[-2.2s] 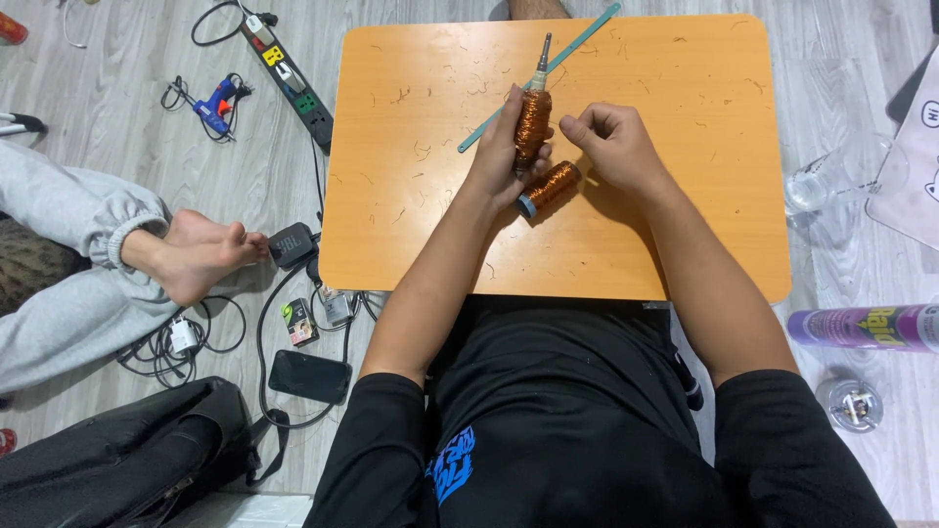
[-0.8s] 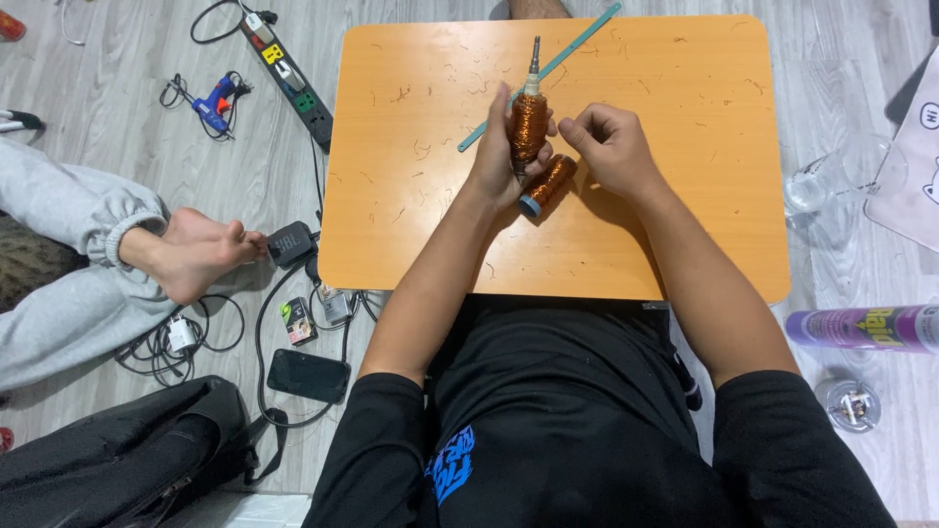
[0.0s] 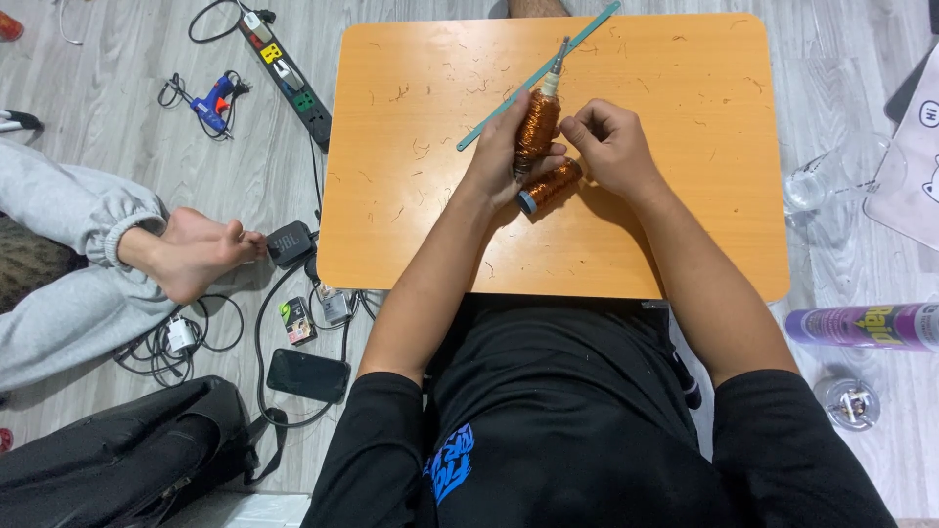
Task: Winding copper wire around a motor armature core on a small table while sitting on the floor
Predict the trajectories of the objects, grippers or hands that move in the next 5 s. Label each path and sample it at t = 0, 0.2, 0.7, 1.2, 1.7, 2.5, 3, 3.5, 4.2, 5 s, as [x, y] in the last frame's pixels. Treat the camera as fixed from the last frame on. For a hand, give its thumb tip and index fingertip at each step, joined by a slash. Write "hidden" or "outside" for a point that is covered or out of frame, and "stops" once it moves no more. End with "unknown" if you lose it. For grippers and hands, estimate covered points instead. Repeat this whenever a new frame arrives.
copper-wound motor armature: [538, 123] [527, 128] [517, 120] [522, 119] stops
copper wire spool with blue ends: [550, 186] [549, 186] [547, 180] [543, 174] [545, 178] [548, 179] [548, 174] [555, 170] [577, 160] [572, 157]
left hand: [521, 91]/[549, 107] [502, 91]/[547, 118] [503, 86]/[548, 99] [486, 90]/[535, 101] [509, 90]/[540, 109] [498, 91]/[537, 101] [522, 102]/[539, 107] [496, 88]/[533, 98] [524, 99]/[541, 100] [517, 95]/[539, 100]

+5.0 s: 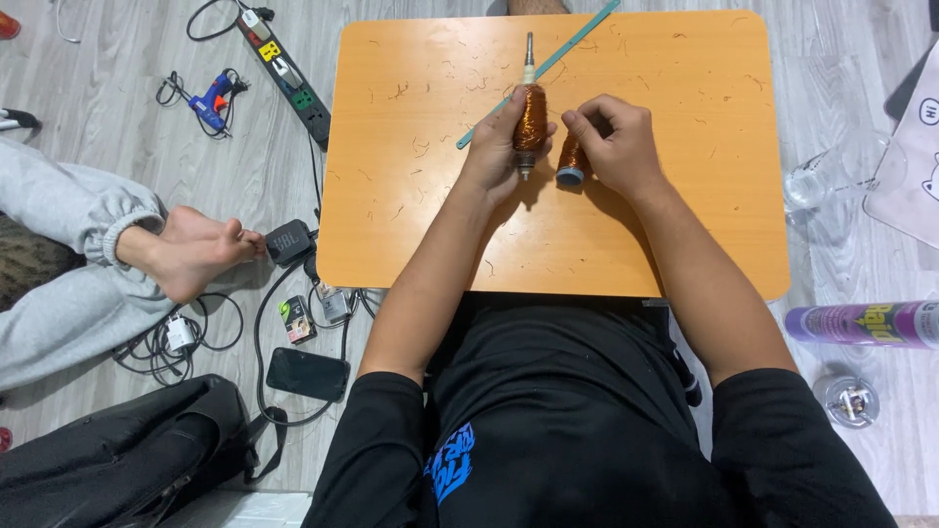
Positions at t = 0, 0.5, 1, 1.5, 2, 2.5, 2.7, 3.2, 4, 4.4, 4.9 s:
copper wire spool with blue ends: [574, 154] [579, 152] [582, 154] [572, 154] [564, 138] [575, 138] [580, 140] [584, 136] [576, 138] stops
left hand: [519, 91]/[540, 97] [531, 97]/[540, 92] [502, 89]/[536, 110] [523, 96]/[544, 98] [524, 98]/[533, 105] [496, 93]/[537, 103] [507, 90]/[528, 106] [500, 95]/[549, 90] [524, 101]/[537, 100] [508, 101]/[547, 107] [509, 97]/[545, 95]

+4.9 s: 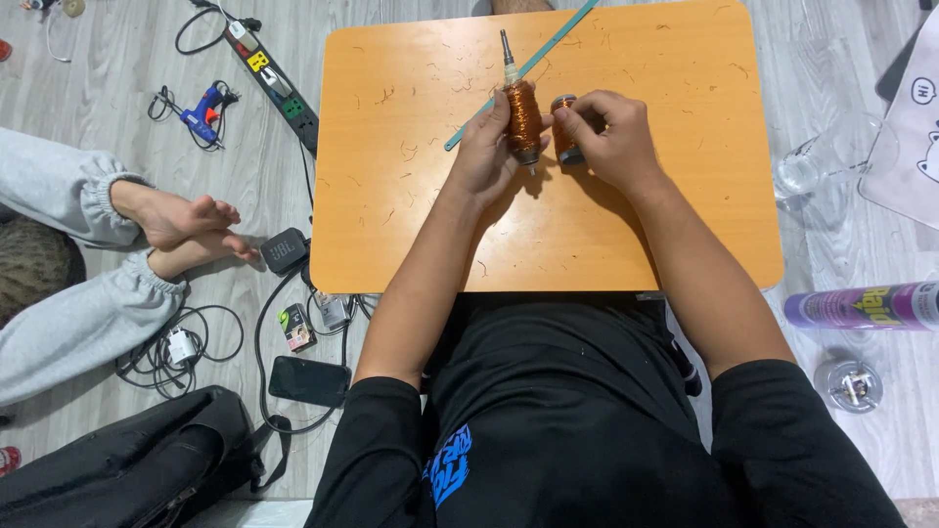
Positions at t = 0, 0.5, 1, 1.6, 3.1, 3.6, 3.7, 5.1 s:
left hand: [496, 91]/[533, 87] [512, 94]/[528, 92] [507, 93]/[532, 93] [483, 89]/[532, 108] [499, 81]/[537, 91] [509, 79]/[548, 92] [515, 77]/[549, 94] [515, 88]/[545, 109]
right hand: [558, 114]/[564, 121] [553, 121]/[563, 128] [552, 127]/[559, 132] [543, 127]/[556, 135] [551, 118]/[560, 124] [558, 122]/[560, 124] [562, 126]/[566, 133] [568, 152]/[567, 157]

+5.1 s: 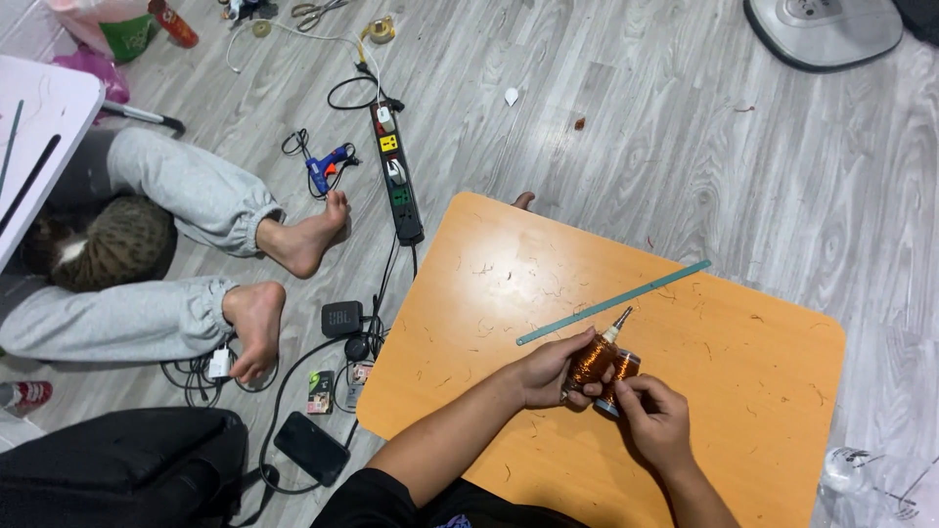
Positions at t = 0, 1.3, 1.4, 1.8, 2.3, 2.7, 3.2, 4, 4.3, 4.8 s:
copper-wound motor armature: [593, 361] [592, 363] [592, 364] [586, 371] [585, 369] [582, 373] [579, 365] [574, 369] [587, 364] [585, 367]
left hand: [591, 324]/[611, 363] [588, 330]/[610, 360] [589, 329]/[611, 361] [579, 334]/[605, 363] [575, 335]/[604, 357] [575, 338]/[604, 364] [569, 330]/[600, 352] [569, 335]/[596, 361] [576, 333]/[603, 347] [581, 330]/[602, 347]
right hand: [619, 390]/[616, 392] [618, 390]/[615, 396] [619, 390]/[616, 396] [610, 393]/[608, 398] [613, 388]/[613, 393] [610, 389]/[614, 388] [608, 381]/[608, 377] [602, 393]/[605, 396] [603, 377]/[608, 387] [613, 369]/[627, 385]

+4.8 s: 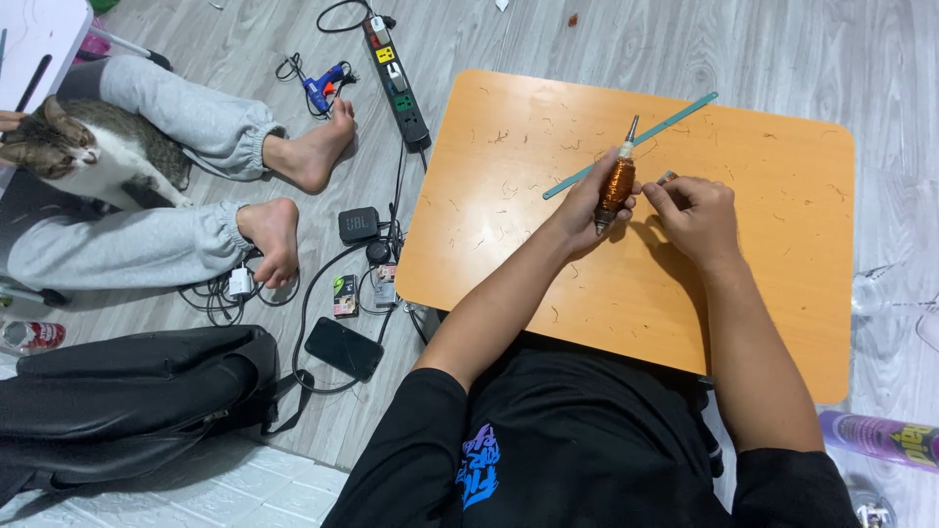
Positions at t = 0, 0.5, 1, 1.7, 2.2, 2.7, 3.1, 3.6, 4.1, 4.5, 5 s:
copper wire spool with blue ends: [663, 195] [660, 206] [654, 218] [659, 213] [660, 225] [659, 230] [662, 230] [665, 217] [665, 221] stops
left hand: [611, 144]/[630, 165] [612, 145]/[632, 168] [626, 150]/[633, 175] [631, 158]/[639, 180] [596, 140]/[624, 165] [627, 161]/[623, 167] [603, 145]/[629, 171] [612, 147]/[632, 176] [617, 149]/[626, 168] [591, 138]/[620, 170] [588, 139]/[615, 165]

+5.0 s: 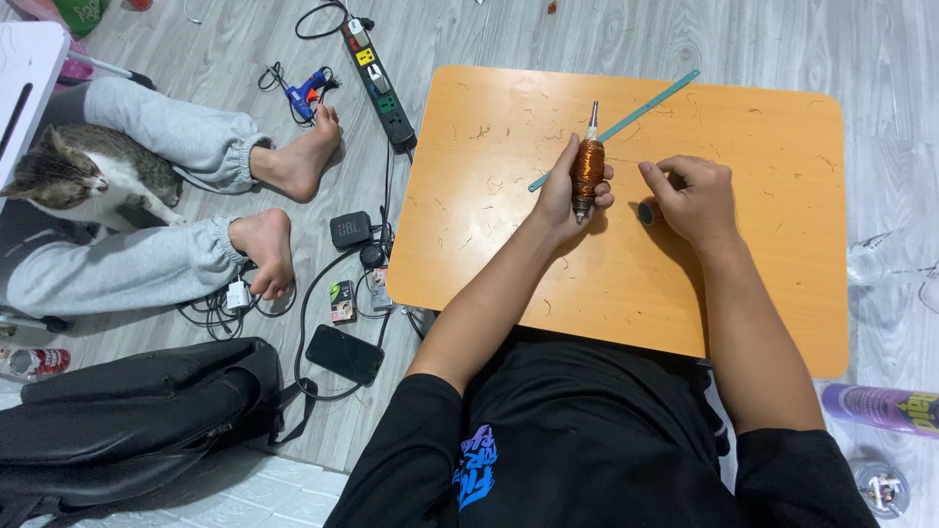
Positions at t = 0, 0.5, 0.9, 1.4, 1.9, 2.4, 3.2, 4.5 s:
copper-wound motor armature: [588, 170] [585, 171] [593, 170] [598, 173] [600, 176] [609, 176] [602, 173] [593, 172]
left hand: [569, 130]/[598, 154] [562, 131]/[596, 155] [594, 141]/[601, 147] [582, 139]/[607, 156] [610, 152]/[609, 163] [597, 137]/[619, 163] [602, 140]/[612, 154] [593, 137]/[600, 153]

